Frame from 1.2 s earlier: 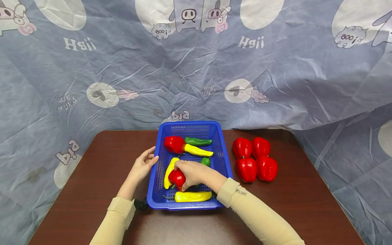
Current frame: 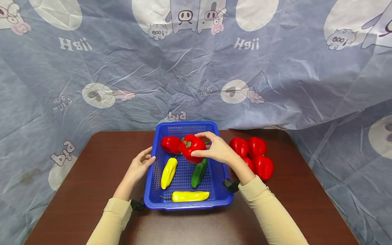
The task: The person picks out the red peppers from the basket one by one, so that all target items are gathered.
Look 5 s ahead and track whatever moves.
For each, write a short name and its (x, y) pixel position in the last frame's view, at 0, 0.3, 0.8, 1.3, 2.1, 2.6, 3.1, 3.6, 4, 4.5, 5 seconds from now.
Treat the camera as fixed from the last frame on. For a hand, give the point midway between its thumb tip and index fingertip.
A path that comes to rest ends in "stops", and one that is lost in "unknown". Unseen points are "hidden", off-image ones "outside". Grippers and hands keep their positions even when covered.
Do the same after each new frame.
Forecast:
red bell pepper: (194, 148) (211, 147) (237, 154) (250, 174) (249, 194) (249, 194) (247, 193) (245, 193) (245, 193) (245, 189) (245, 189)
right hand: (198, 145) (218, 142) (245, 151) (259, 169) (258, 188) (258, 189) (257, 187) (256, 186) (257, 185) (260, 160) (230, 140)

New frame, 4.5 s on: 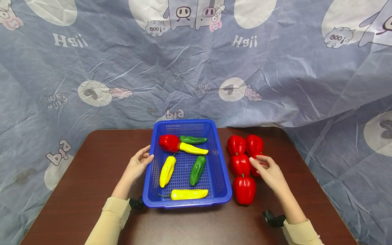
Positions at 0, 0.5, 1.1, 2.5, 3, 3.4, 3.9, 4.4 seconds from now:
red bell pepper: (170, 143) (170, 143) (170, 143) (168, 144) (170, 141) (179, 136) (201, 131) (229, 128)
right hand: (258, 158) (229, 138) (191, 134) (175, 144) (176, 140) (184, 133) (208, 126) (239, 124)

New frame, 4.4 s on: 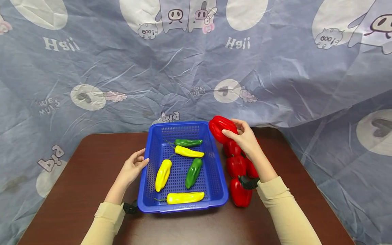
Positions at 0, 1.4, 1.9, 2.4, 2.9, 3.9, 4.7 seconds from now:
red bell pepper: (223, 130) (268, 167) (268, 181) (264, 190) (263, 191) stops
right hand: (233, 125) (276, 160) (272, 174) (265, 184) (265, 185) (269, 184) (269, 184)

